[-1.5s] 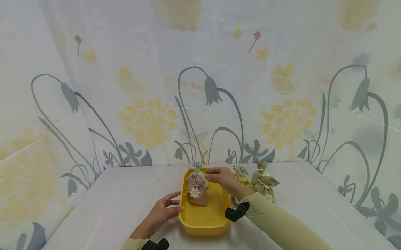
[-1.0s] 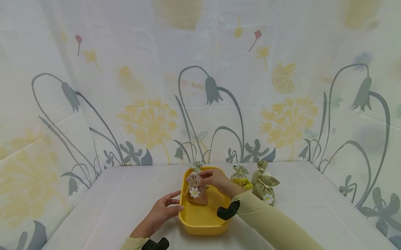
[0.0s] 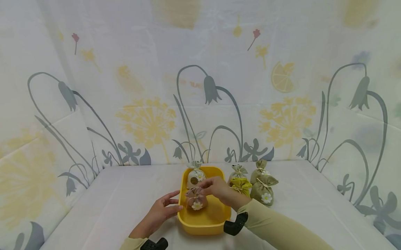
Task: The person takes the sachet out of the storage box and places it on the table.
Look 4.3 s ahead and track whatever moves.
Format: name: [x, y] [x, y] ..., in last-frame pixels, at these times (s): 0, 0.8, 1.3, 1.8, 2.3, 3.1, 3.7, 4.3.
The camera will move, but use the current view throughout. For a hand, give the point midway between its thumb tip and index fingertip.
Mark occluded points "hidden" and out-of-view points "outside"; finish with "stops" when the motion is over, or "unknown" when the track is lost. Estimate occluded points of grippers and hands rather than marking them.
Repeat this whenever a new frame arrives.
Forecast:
pink sachet with white daisy: [197, 199] [201, 201] [211, 198] [226, 202] [238, 205] [251, 209] [243, 212] [239, 214]
right hand: [200, 190] [207, 188] [218, 184] [233, 187] [249, 190] [257, 196] [250, 200] [248, 190]

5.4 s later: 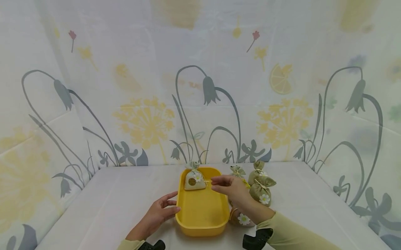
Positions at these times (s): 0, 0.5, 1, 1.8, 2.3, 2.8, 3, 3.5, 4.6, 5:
pale gray-green sachet with brown round patch: [195, 178] [195, 178] [195, 178] [195, 178] [195, 179] [195, 181] [194, 183] [194, 198] [201, 209] [218, 207]
right hand: [213, 182] [200, 178] [195, 172] [202, 165] [197, 165] [194, 172] [195, 175] [196, 184] [206, 188] [224, 185]

